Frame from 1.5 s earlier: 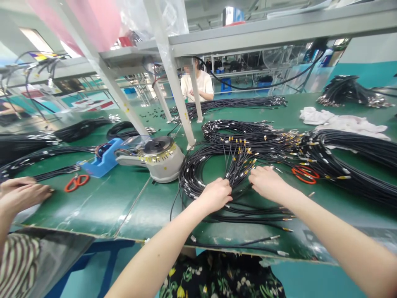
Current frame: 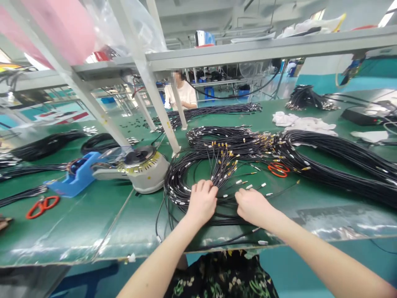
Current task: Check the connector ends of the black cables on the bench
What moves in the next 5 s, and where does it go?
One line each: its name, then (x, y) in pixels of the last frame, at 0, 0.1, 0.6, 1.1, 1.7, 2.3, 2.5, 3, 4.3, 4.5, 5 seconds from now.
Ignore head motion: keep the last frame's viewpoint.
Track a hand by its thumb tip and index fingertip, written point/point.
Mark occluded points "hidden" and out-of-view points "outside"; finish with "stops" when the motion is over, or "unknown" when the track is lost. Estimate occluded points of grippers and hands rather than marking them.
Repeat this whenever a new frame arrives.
looped bundle of black cables: (186, 192) (186, 192) (186, 192) (186, 192) (186, 192) (186, 192) (186, 192) (186, 192) (192, 188) (190, 191) (198, 189)
small bunch of black cables with connectors: (208, 246) (208, 246) (187, 227) (195, 244) (200, 249) (198, 247) (197, 250) (198, 249) (204, 247) stops
left hand: (217, 198)/(220, 193) (222, 201)/(229, 193) (223, 222)/(222, 225) (247, 252)/(250, 218) (259, 237)/(255, 249) (259, 233)/(255, 247) (259, 234)/(255, 247) (258, 233)/(255, 246) (197, 209)/(197, 188) (197, 214)/(198, 188) (187, 179)/(184, 181)
right hand: (242, 203)/(239, 203) (245, 204)/(242, 204) (298, 218)/(290, 226) (260, 229)/(257, 235) (268, 230)/(272, 241) (262, 231)/(271, 246) stops

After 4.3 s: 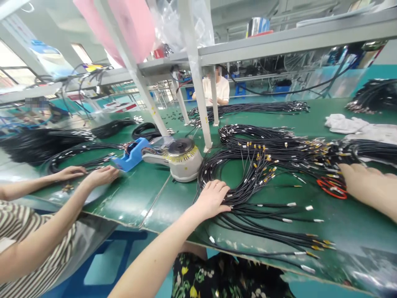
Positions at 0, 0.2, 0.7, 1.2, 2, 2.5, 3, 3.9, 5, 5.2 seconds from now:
looped bundle of black cables: (228, 189) (227, 191) (232, 190) (240, 191) (233, 189) stops
small bunch of black cables with connectors: (239, 254) (239, 254) (239, 254) (239, 254) (239, 254) (239, 254) (226, 250) (228, 250) (219, 245) (219, 248)
left hand: (230, 210)/(232, 189) (230, 216)/(233, 189) (220, 177)/(216, 179) (220, 200)/(228, 180) (223, 190)/(226, 194) (220, 217)/(217, 220) (296, 277)/(284, 277) (289, 267)/(283, 280) (219, 214)/(218, 217) (221, 216)/(220, 217)

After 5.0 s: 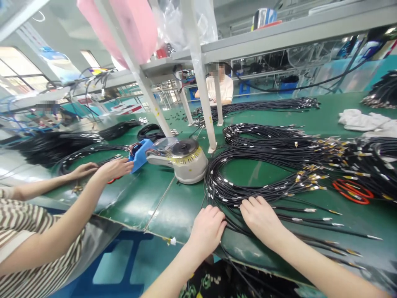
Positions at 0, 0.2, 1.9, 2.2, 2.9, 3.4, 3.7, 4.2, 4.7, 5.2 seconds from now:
small bunch of black cables with connectors: (226, 252) (226, 256) (232, 266) (230, 266) (229, 263) (229, 263) (228, 265) (233, 257) (232, 253) (234, 254)
left hand: (225, 220)/(225, 222) (228, 221)/(226, 222) outside (310, 293)/outside (312, 281)/(306, 289) (315, 283)/(306, 289) outside (234, 204)/(234, 205) (230, 209)/(233, 205) (232, 207)/(229, 210)
right hand: (245, 209)/(244, 213) (246, 208)/(246, 211) outside (332, 294)/outside (323, 278)/outside (325, 279)/outside (280, 242)/(274, 246) (254, 208)/(252, 208) (255, 207)/(255, 210) (242, 216)/(240, 215)

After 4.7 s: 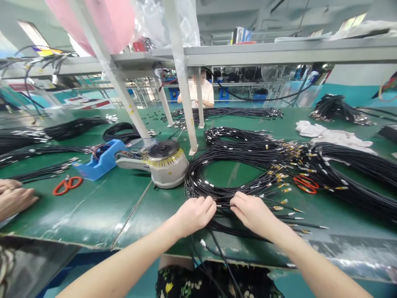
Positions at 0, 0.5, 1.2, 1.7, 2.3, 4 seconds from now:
small bunch of black cables with connectors: (214, 252) (216, 253) (217, 242) (218, 252) (220, 257) (223, 267)
left hand: (211, 209)/(214, 205) (213, 206)/(211, 210) (216, 197)/(214, 200) (222, 212)/(215, 215) (342, 294)/(329, 288) outside
right hand: (235, 204)/(235, 207) (223, 214)/(221, 214) (248, 184)/(246, 187) (303, 238)/(310, 244) outside unknown

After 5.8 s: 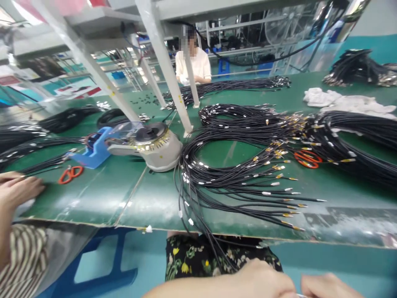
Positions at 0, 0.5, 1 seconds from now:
small bunch of black cables with connectors: (211, 244) (206, 239) (204, 235)
left hand: outside (289, 288)/(279, 287) (267, 276)/(262, 280)

